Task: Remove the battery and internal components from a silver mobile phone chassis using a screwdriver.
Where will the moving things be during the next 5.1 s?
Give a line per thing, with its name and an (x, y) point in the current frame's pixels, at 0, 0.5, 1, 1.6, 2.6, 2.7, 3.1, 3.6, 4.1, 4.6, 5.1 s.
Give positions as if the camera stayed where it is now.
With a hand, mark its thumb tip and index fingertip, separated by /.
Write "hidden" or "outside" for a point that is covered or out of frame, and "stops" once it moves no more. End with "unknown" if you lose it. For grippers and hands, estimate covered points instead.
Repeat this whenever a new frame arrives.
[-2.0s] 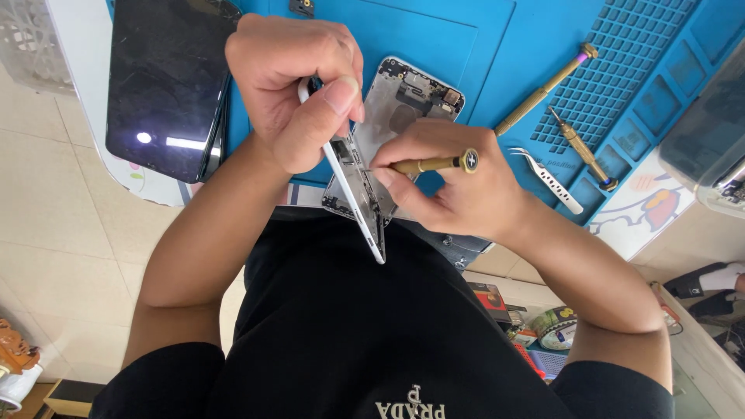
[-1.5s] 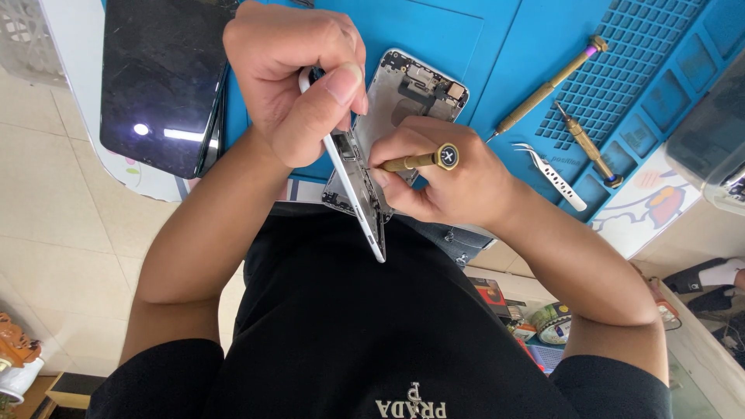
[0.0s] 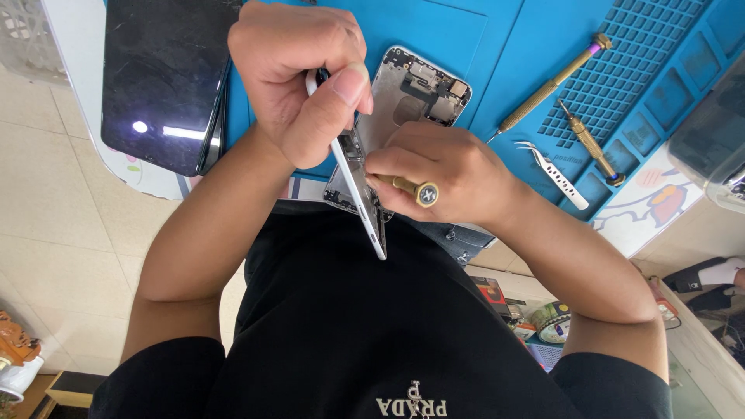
silver phone chassis with ribbed interior: (352, 170) (347, 174) (343, 179) (338, 182) (336, 183) (335, 183) (337, 181) stops
gold precision screwdriver: (404, 186) (399, 214) (392, 229) hidden hidden hidden hidden hidden hidden hidden hidden
left hand: (358, 70)/(351, 95) (354, 74)/(355, 100) (355, 79)/(348, 107) (348, 81)/(339, 110) (345, 82)/(342, 104) (343, 81)/(340, 103) (340, 75)/(338, 101) (336, 77)/(341, 103) (340, 72)/(341, 100) stops
right hand: (368, 179)/(374, 168) (374, 201)/(360, 182) (368, 204)/(353, 190) (360, 237)/(340, 232) (377, 244)/(359, 237) (379, 245)/(361, 237) (386, 244)/(374, 237) (378, 243)/(378, 241) (384, 235)/(388, 241) (379, 230)/(388, 241) (381, 228)/(389, 237)

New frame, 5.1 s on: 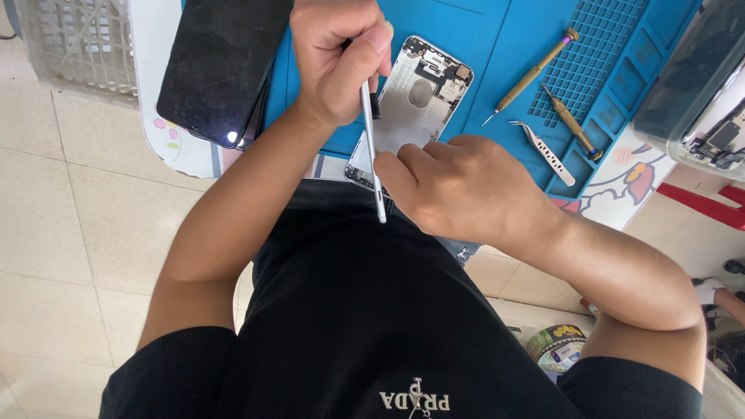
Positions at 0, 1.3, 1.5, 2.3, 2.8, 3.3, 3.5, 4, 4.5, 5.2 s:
silver phone chassis with ribbed interior: (369, 130) (368, 127) (366, 128) (429, 166) (434, 177) (426, 184) (436, 176) (409, 169) (398, 171) (431, 206)
gold precision screwdriver: hidden hidden (469, 144) (494, 55) (598, 81) (572, 80) (623, 88) (557, 71) (569, 90) (551, 84)
left hand: (381, 28)/(377, 67) (378, 26)/(373, 61) (364, 22)/(354, 62) (412, 249)/(406, 189) (459, 245)/(452, 49) (470, 247)/(514, 151) (466, 234)/(503, 142) (454, 225)/(462, 129) (450, 228)/(458, 127) (479, 184)/(479, 180)
right hand: (408, 172)/(415, 175) (393, 171)/(406, 163) (465, 155)/(460, 135) (502, 110)/(472, 90) (558, 136)/(553, 117) (562, 142)/(534, 129) (606, 168)/(559, 142) (576, 151)/(519, 131) (569, 171)/(519, 146) (556, 167)/(526, 130)

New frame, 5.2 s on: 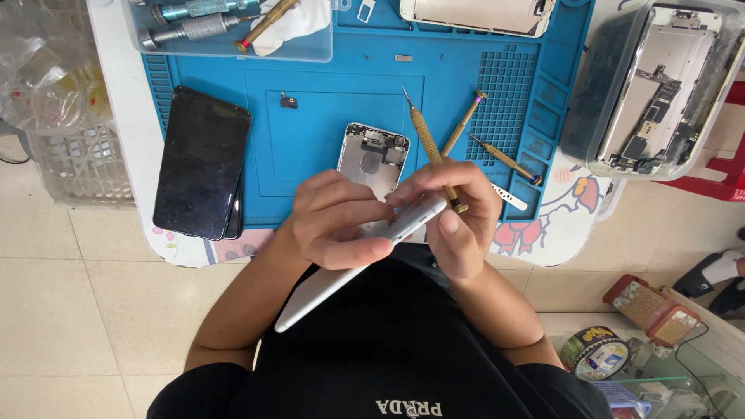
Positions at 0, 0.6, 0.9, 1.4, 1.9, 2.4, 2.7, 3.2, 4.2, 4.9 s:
silver phone chassis with ribbed interior: (361, 262) (368, 253) (372, 250) (371, 244) (364, 238) (370, 240) (371, 240) (346, 220) (325, 186) (365, 212)
gold precision screwdriver: (431, 148) (417, 142) (422, 140) (428, 134) (426, 133) (432, 126) (425, 127) (422, 119) (426, 146) (457, 149)
left hand: (404, 233)/(386, 237) (388, 208)/(401, 197) (390, 206)/(403, 194) (392, 206)/(402, 190) (390, 206)/(402, 185) (392, 205)/(405, 188) (392, 205)/(404, 186) (382, 200)/(386, 169) (357, 240)/(380, 159) (413, 263)/(387, 171)
right hand: (448, 212)/(428, 183) (428, 231)/(413, 189) (422, 222)/(418, 188) (408, 228)/(422, 182) (415, 213)/(426, 182) (417, 216)/(425, 174) (416, 217)/(424, 176) (414, 196)/(412, 155) (407, 170)/(413, 164) (452, 194)/(453, 156)

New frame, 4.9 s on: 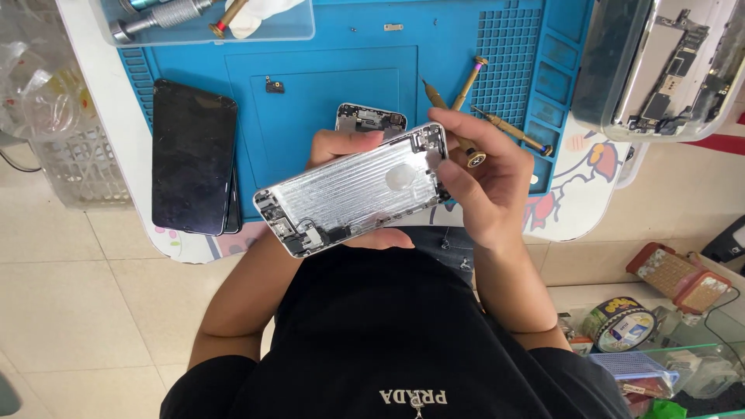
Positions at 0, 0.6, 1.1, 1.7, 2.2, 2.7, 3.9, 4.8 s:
silver phone chassis with ribbed interior: (352, 190) (419, 203) (433, 182) (450, 154) (459, 112) (461, 96) (474, 73) (500, 14)
silver phone chassis with smooth interior: (370, 121) (370, 121) (370, 121) (360, 169) (354, 184) (357, 175) (351, 174) (362, 179)
gold precision screwdriver: (445, 114) (488, 103) (512, 92) (485, 46) (502, 0) (498, 52) (530, 102) outside
left hand: (407, 240)/(370, 144) (365, 185)/(391, 172) (348, 202)/(339, 166) (327, 156)/(311, 109) (329, 182)/(299, 113) (325, 176)/(303, 114) (321, 171)/(296, 112) (332, 170)/(316, 114)
right hand: (443, 164)/(442, 123) (475, 145)/(481, 107) (486, 132)/(494, 113) (466, 90)/(463, 66) (487, 39)/(479, 14) (463, 116)/(468, 85) (470, 153)/(503, 116) (484, 72)/outside

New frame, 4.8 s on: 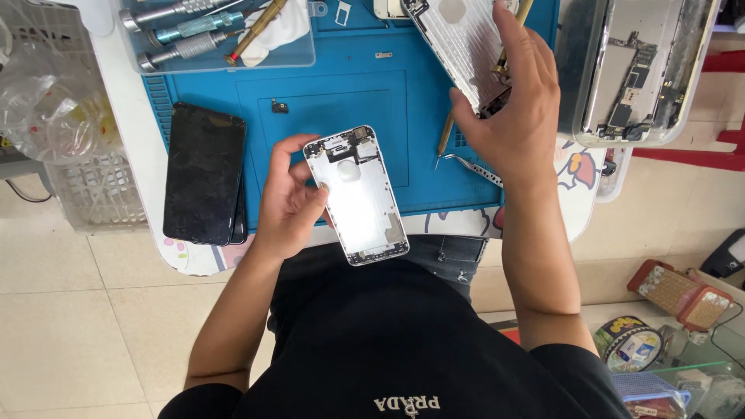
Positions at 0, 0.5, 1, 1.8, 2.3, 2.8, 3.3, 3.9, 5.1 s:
silver phone chassis with ribbed interior: (468, 44) (442, 23) stops
silver phone chassis with smooth interior: (356, 196) (355, 182) (389, 178) (380, 192) (409, 179) (400, 142) (407, 139) (408, 140) (401, 131)
gold precision screwdriver: (523, 14) (464, 22) (401, 75) (427, 74) (426, 120) (411, 144) (385, 154) (384, 164) (379, 159)
left hand: (328, 187)/(311, 137) (327, 184)/(305, 120) (348, 186)/(354, 92) (322, 172)/(364, 97) (386, 221)/(374, 106) (394, 198)/(353, 110) (391, 197)/(357, 121) (391, 193)/(354, 120) (391, 181)/(343, 113)
right hand: (461, 94)/(502, 20) (433, 91)/(441, 42) (403, 118)/(394, 82) (447, 100)/(429, 71) (472, 123)/(448, 125) (421, 149)/(410, 128) (395, 164)/(392, 140) (393, 172)/(389, 151) (384, 170)/(377, 131)

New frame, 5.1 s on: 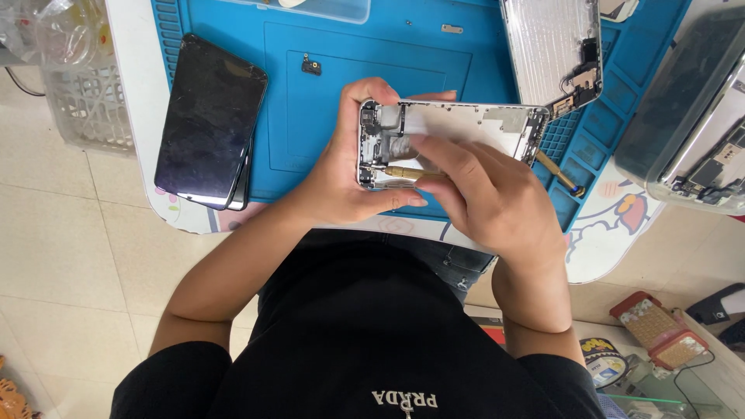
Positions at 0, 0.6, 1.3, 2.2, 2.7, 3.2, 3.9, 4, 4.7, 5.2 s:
gold precision screwdriver: (417, 175) (421, 175) (415, 171) (438, 165) (414, 168) (412, 169) (415, 169) (415, 169) (415, 170) (413, 175)
right hand: (418, 185)/(425, 146) (414, 189)/(419, 145) (420, 181)/(420, 147) (438, 169)/(439, 148) (418, 174)/(417, 156) (416, 174)/(416, 157) (418, 173)/(418, 156) (418, 173)/(418, 157) (416, 173)/(415, 157) (410, 186)/(410, 157)

